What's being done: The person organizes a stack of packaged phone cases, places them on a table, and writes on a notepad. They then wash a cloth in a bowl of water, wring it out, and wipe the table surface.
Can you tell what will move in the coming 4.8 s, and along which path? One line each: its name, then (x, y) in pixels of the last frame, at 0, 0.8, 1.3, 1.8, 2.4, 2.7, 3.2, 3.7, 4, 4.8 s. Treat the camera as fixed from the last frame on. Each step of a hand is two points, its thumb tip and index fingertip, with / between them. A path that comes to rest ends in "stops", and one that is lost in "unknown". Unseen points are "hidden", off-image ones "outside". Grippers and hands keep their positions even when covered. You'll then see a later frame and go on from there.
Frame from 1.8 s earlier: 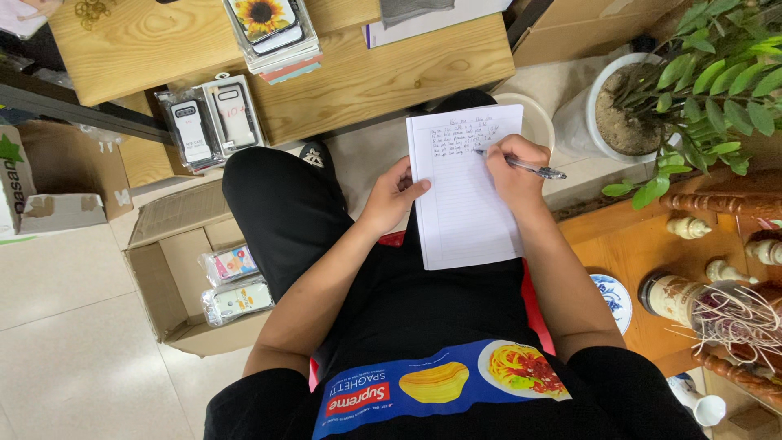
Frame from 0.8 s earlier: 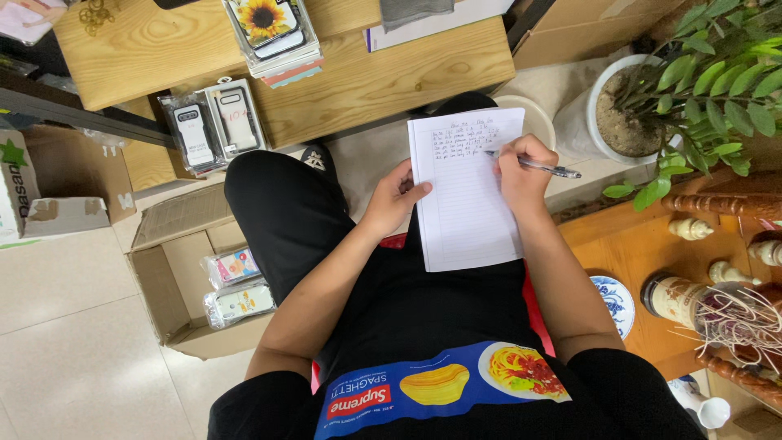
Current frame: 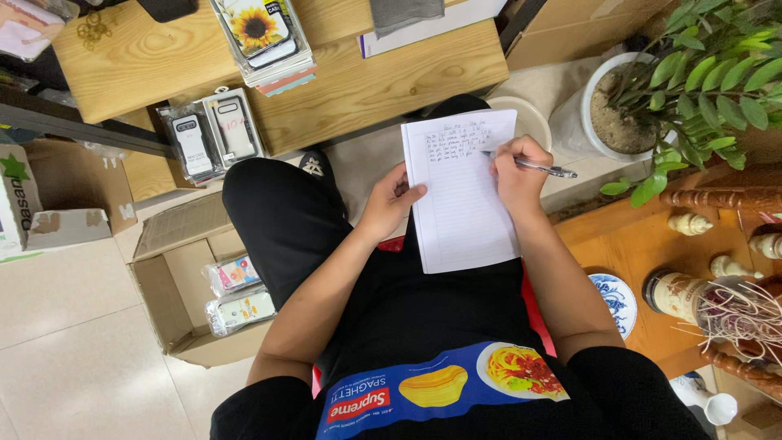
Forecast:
black and clear pen: (530, 164) (536, 163) (519, 163) (516, 163) (520, 162) (520, 160) (523, 159) (524, 158) (541, 153) (520, 189)
left hand: (429, 192)/(426, 168) (420, 195)/(422, 167) (420, 192)/(419, 162) (422, 191)/(420, 161) (423, 192)/(421, 161) (422, 191)/(420, 161) (423, 191)/(421, 161) (423, 190)/(421, 161) (423, 190)/(421, 162) (413, 186)/(413, 161)
right hand: (498, 155)/(498, 166) (495, 161)/(498, 156) (489, 154)/(491, 166) (489, 153)/(492, 169) (493, 151)/(497, 166) (493, 151)/(499, 167) (495, 149)/(497, 163) (497, 149)/(499, 164) (517, 138)/(519, 138) (503, 179)/(524, 159)

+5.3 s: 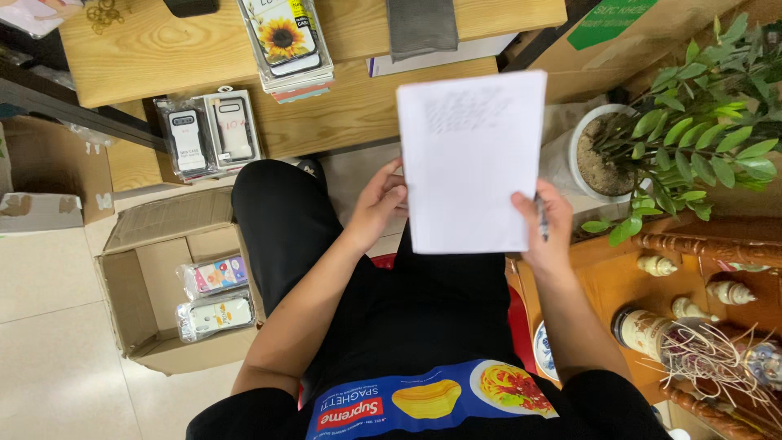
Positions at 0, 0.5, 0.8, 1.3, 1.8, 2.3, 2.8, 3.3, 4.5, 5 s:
white lined notepad: (470, 164) (509, 16) (503, 13) stops
black and clear pen: (541, 218) (565, 25) (551, 3) (515, 10) stops
stack of packaged phone cases with sunflower design: (285, 35) (285, 35) (285, 35) (285, 35) (285, 35) (284, 19) (290, 133) (183, 268) (170, 242) (176, 247)
left hand: (404, 192)/(405, 168) (416, 207)/(418, 189) (415, 208)/(414, 192) (414, 208)/(415, 191) (257, 81)/(239, 77) (263, 52)/(255, 44) (234, 206)/(228, 156) (148, 305)/(172, 256) (170, 267)/(189, 244) (190, 240)/(177, 266)
right hand: (512, 189)/(516, 178) (534, 29)/(548, 15) (556, 3)/outside (517, 8)/outside (424, 39)/(434, 19) (329, 47)/(320, 59) (357, 166)/(322, 137) (267, 242)/(253, 220) (284, 216)/(258, 229) (285, 212)/(258, 228)

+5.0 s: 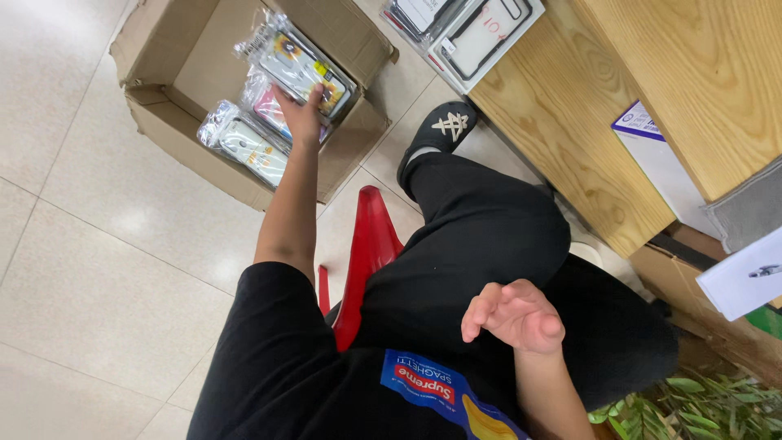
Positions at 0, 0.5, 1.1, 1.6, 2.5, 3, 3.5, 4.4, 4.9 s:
stack of packaged phone cases with sunflower design: (301, 71) (323, 76) (335, 90) stops
black-edged clear phone case in white box: (486, 33) (486, 33) (486, 33) (488, 40) (524, 92) (474, 108) (781, 204) (633, 197) (633, 170)
gray cloth: (748, 208) (748, 208) (748, 208) (748, 208) (748, 208) (748, 208) (748, 208) (761, 198) (747, 243)
left hand: (323, 84)/(275, 81) (317, 41)/(251, 29) (305, 31)/(265, 16) (481, 62)/(443, 77) (522, 124)/(491, 132) (458, 164)/(453, 159) (701, 300)/(712, 253) (720, 196)/(731, 205) (719, 164)/(710, 170)
right hand: (553, 326)/(506, 299) (556, 332)/(511, 296) (549, 332)/(502, 294) (546, 340)/(506, 303) (538, 332)/(515, 304) (618, 319)/(606, 297) outside (752, 227)/(715, 220) (780, 264)/(768, 276)

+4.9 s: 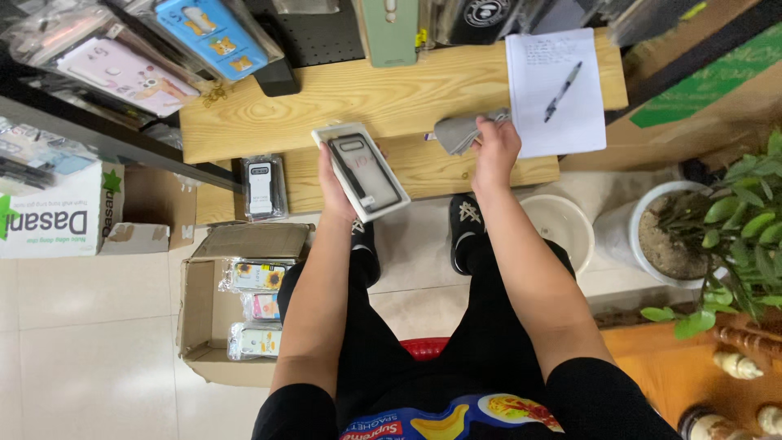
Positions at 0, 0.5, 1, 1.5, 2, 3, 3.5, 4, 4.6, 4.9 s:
black-edged clear phone case in white box: (362, 171) (353, 119) (358, 106) (363, 130) stops
gray cloth: (462, 132) (583, 241) (554, 229) (554, 229) (575, 245) (437, 317) (425, 311) (417, 296) (419, 287) (424, 284)
cream plastic bowl: (553, 236) (553, 236) (553, 236) (549, 237) (582, 247) (451, 290) (420, 298) stops
left hand: (326, 150)/(369, 141) (349, 123)/(339, 116) (357, 125)/(331, 100) (365, 190)/(360, 184) (277, 316)/(273, 340) (368, 314)/(359, 283) (350, 282)/(344, 260) (355, 284)/(350, 260) (410, 306)/(397, 301) (417, 293)/(394, 300)
right hand: (481, 123)/(490, 132) (601, 251)/(606, 249) (567, 275)/(565, 283) (544, 281)/(547, 281) (586, 308)/(592, 305) (511, 356)/(518, 337) (463, 372)/(462, 360) (419, 338)/(406, 309) (429, 284)/(427, 279) (449, 270)/(447, 266)

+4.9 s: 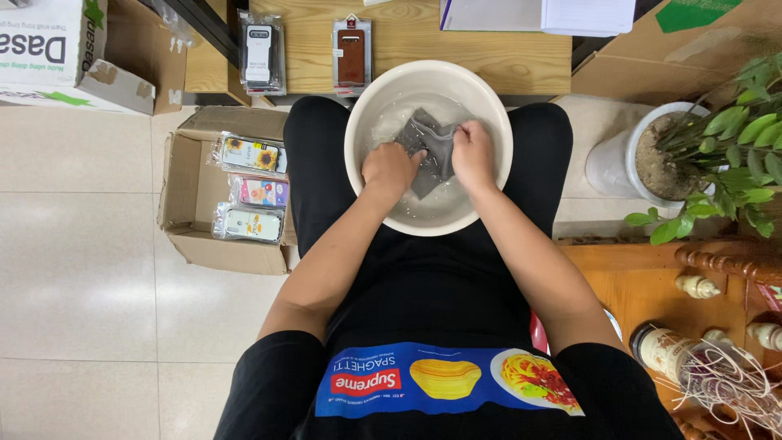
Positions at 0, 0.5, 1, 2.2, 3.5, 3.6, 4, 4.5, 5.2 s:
left hand: (421, 160)/(395, 168) (405, 139)/(400, 133) (429, 128)/(440, 138) (419, 131)/(412, 128) (418, 119)/(433, 132) (410, 111)/(420, 122) (404, 141)/(389, 134) (429, 118)/(436, 125) (427, 120)/(440, 133)
right hand: (457, 133)/(455, 133) (436, 136)/(436, 142) (431, 120)/(425, 130) (443, 129)/(450, 130) (426, 123)/(419, 141) (424, 125)/(422, 146) (434, 143)/(449, 138) (445, 109)/(431, 121) (433, 122)/(428, 140)

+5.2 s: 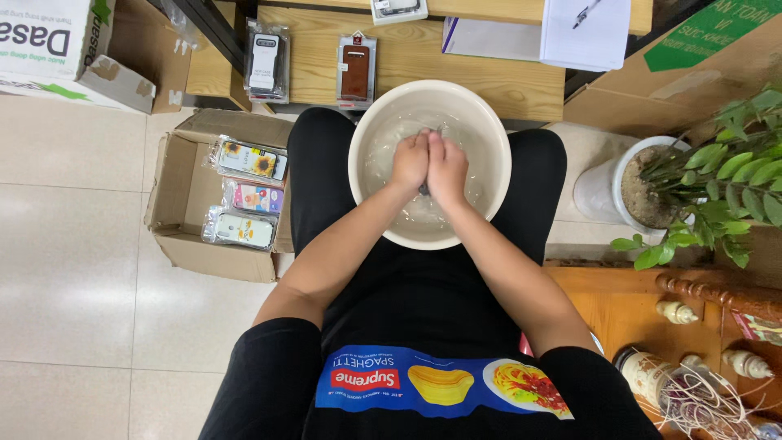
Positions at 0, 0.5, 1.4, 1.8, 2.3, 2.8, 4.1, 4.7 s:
gray cloth: (426, 159) (432, 176) (421, 156) (420, 163) (422, 160) (424, 160) (409, 147) (417, 160)
left hand: (430, 135)/(441, 148) (431, 139)/(444, 156) (406, 156)/(393, 147) (411, 148)/(399, 150) (428, 131)/(436, 139) (423, 129)/(433, 139) (394, 114)/(414, 131) (406, 157)/(392, 142)
right hand: (436, 137)/(429, 154) (434, 133)/(434, 154) (430, 149)/(443, 157) (438, 146)/(446, 153) (428, 134)/(427, 151) (433, 134)/(431, 153) (407, 136)/(407, 145) (435, 160)/(438, 139)

